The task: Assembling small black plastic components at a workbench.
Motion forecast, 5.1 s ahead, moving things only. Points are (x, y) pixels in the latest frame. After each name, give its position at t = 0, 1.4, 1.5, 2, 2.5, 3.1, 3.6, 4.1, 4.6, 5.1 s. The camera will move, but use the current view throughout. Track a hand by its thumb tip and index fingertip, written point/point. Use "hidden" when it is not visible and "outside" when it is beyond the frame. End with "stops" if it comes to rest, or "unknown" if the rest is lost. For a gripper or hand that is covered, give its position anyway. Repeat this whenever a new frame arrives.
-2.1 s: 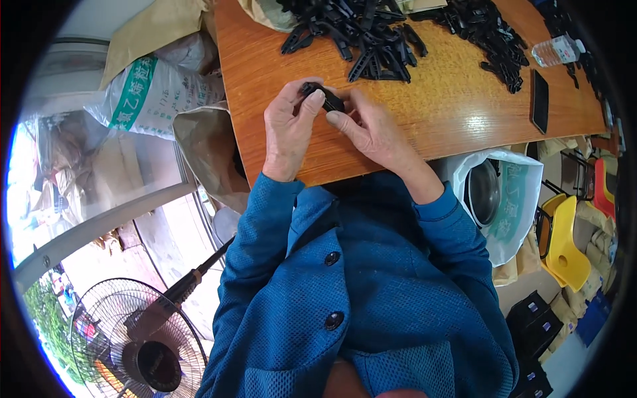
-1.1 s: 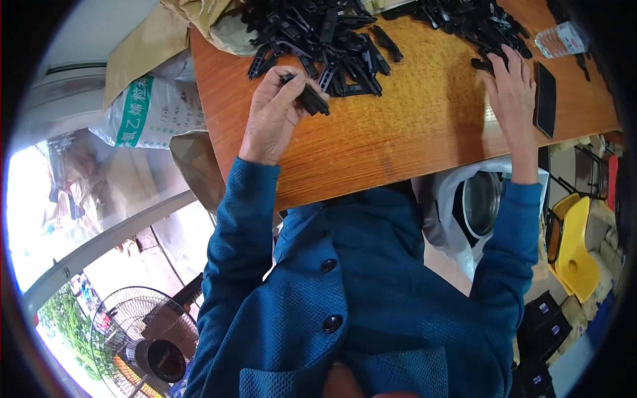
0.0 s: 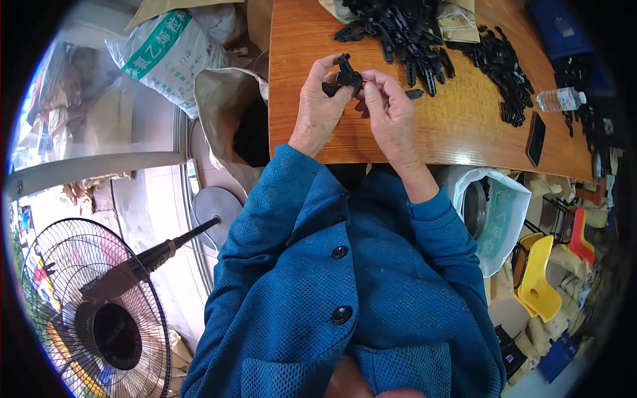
black plastic clip assembly: (330, 90) (303, 120) (300, 121) (216, 121) hidden hidden hidden hidden hidden hidden
long black plastic part: (345, 68) (317, 87) (313, 90) (226, 103) hidden hidden hidden hidden hidden hidden
long black plastic part: (411, 95) (411, 95) (411, 95) (411, 95) (403, 98) (376, 89) (347, 111) (355, 96) (369, 93) (390, 72)
small black plastic piece: hidden hidden hidden hidden (499, 109) (454, 87) (363, 113) (375, 109) hidden hidden
left hand: (355, 86)/(343, 60) (309, 85)/(311, 77) (307, 88)/(309, 80) (224, 95)/(221, 87) (384, 100)/(384, 89) (366, 94)/(364, 90) (345, 96)/(349, 90) (356, 97)/(357, 88) (375, 90)/(377, 81) (411, 76)/(397, 77)
right hand: (368, 84)/(362, 77) (324, 102)/(332, 90) (316, 106)/(322, 96) (362, 115)/(378, 83) (500, 111)/(505, 111) (456, 88)/(456, 79) (368, 114)/(366, 108) (367, 107)/(370, 99) (373, 106)/(375, 102) (480, 110)/(490, 106)

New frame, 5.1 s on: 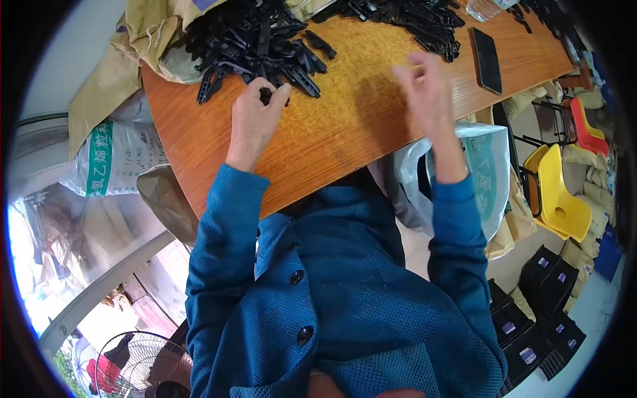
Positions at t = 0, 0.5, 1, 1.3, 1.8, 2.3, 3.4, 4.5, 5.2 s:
long black plastic part: (268, 96) (262, 91) (269, 76) (255, 145) (234, 148) hidden hidden hidden hidden
long black plastic part: hidden hidden (279, 77) (263, 112) (236, 142) (204, 176) (170, 211) hidden hidden
small black plastic piece: hidden (391, 47) (364, 72) (273, 100) (248, 145) hidden hidden hidden hidden
left hand: (287, 88)/(277, 97) (270, 90)/(262, 89) (278, 83)/(266, 78) (260, 125)/(253, 108) (247, 144)/(237, 133) (213, 183)/(200, 171) (164, 217)/(169, 206) (163, 181)/(149, 179) (299, 88)/(314, 75)
right hand: (392, 72)/(404, 58) (400, 49)/(398, 41) (359, 75)/(357, 67) (283, 106)/(288, 98) (249, 145)/(249, 137) (216, 176)/(215, 174) (178, 203)/(176, 193) (342, 118)/(344, 108) (419, 58)/(415, 51)

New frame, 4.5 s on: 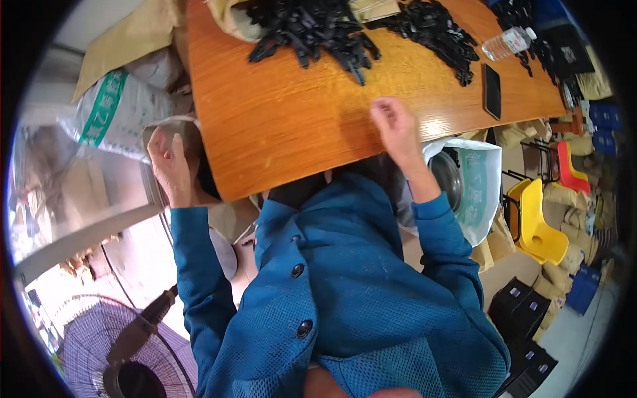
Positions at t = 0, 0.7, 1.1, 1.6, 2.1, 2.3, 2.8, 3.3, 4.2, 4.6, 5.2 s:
long black plastic part: hidden (354, 77) (337, 66) (285, 121) (287, 120) (289, 114) (314, 104) (300, 65) (293, 106) (282, 123) (223, 173)
small black plastic piece: hidden (435, 67) (380, 97) (323, 114) (302, 119) hidden hidden hidden hidden hidden hidden
long black plastic part: hidden hidden hidden hidden hidden hidden hidden hidden (298, 83) (291, 96) (226, 141)
left hand: (176, 134)/(159, 130) (339, 77)/(355, 69) (331, 76)/(332, 70) (275, 105)/(282, 109) (278, 117)/(290, 116) (298, 118)/(294, 107) (313, 101)/(314, 91) (314, 66)/(306, 62) (318, 104)/(299, 82) (302, 114)/(286, 95) (219, 143)/(221, 133)
right hand: (372, 110)/(375, 102) (437, 78)/(434, 71) (388, 101)/(381, 89) (333, 114)/(324, 107) (301, 124)/(299, 120) (304, 120)/(303, 118) (318, 116)/(319, 115) (392, 37)/(401, 25) (315, 99)/(322, 93) (308, 113)/(313, 109) (247, 149)/(248, 126)

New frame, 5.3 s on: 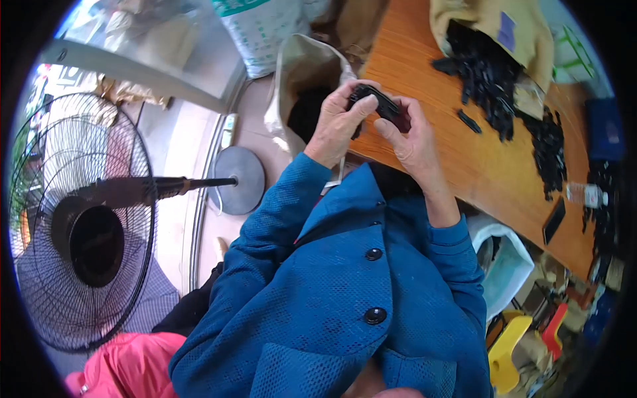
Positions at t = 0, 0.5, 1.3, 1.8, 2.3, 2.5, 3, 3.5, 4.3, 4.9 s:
long black plastic part: (376, 101) (350, 105) (320, 107) hidden hidden hidden hidden hidden hidden hidden
long black plastic part: (469, 121) (469, 121) (469, 121) (469, 121) (468, 127) (459, 124) (410, 115) (429, 149) (431, 126) (435, 134)
small black plastic piece: hidden hidden hidden hidden hidden (535, 161) (523, 152) (502, 152) (472, 156) (437, 142)
left hand: (378, 100)/(379, 93) (347, 101)/(350, 95) (309, 97)/(311, 97) (404, 90)/(405, 82) (453, 128)/(458, 119) (445, 127)/(450, 118) (405, 120)/(407, 108) (418, 145)/(429, 143) (428, 119)/(430, 111) (432, 139)/(437, 130)
right hand: (383, 120)/(393, 103) (351, 113)/(355, 111) (380, 154)/(383, 136) (513, 178)/(510, 179) (534, 165)/(539, 162) (534, 157)/(539, 156) (519, 151)/(526, 145) (508, 153)/(513, 143) (477, 157)/(476, 146) (437, 145)/(436, 141)

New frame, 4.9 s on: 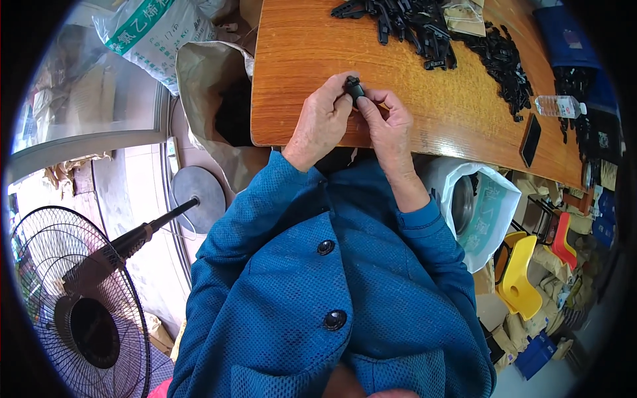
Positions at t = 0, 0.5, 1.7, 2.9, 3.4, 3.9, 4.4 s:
long black plastic part: (352, 87) (359, 86) (403, 33) (272, 97) (267, 120) hidden hidden
long black plastic part: hidden hidden (416, 48) (299, 81) (284, 93) hidden hidden
left hand: (351, 94)/(355, 81) (360, 86)/(363, 76) (416, 42)/(408, 39) (299, 90)/(299, 74) (270, 85)/(274, 78) (335, 32)/(335, 21) (420, 49)/(428, 48)
right hand: (359, 98)/(358, 93) (356, 106)/(357, 100) (443, 71)/(444, 65) (314, 95)/(321, 74) (288, 109)/(301, 97) (496, 87)/(501, 80) (486, 88)/(489, 79)

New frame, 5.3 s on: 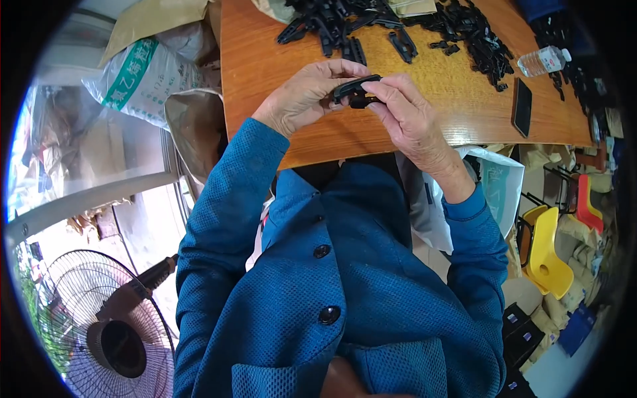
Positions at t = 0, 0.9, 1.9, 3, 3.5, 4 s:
long black plastic part: (354, 86) (336, 95) (359, 88) (346, 43) (297, 83) hidden
small black plastic piece: (362, 100) (349, 105) hidden hidden hidden hidden
long black plastic part: hidden hidden hidden (361, 38) (309, 63) (200, 114)
small black plastic piece: hidden hidden hidden (446, 49) (325, 69) hidden
left hand: (357, 77)/(367, 71) (343, 104)/(340, 84) (362, 90)/(365, 79) (354, 48)/(360, 38) (315, 76)/(316, 58) (204, 105)/(207, 101)
right hand: (375, 107)/(366, 89) (347, 108)/(348, 109) (362, 105)/(364, 96) (444, 51)/(446, 40) (325, 76)/(329, 69) (208, 120)/(203, 115)

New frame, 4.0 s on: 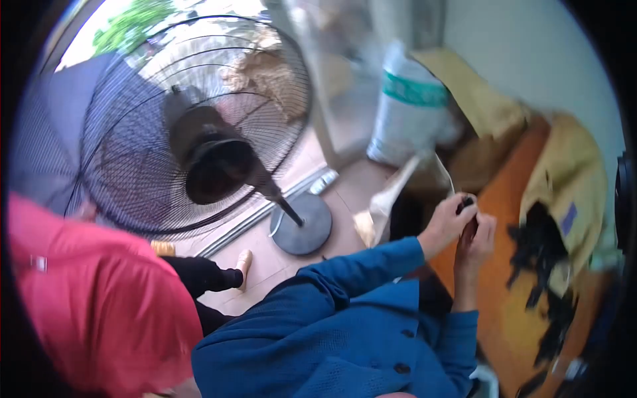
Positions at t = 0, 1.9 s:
left hand: (471, 207)/(470, 205) (502, 276)/(503, 264)
right hand: (468, 217)/(472, 214) (533, 303)/(537, 306)

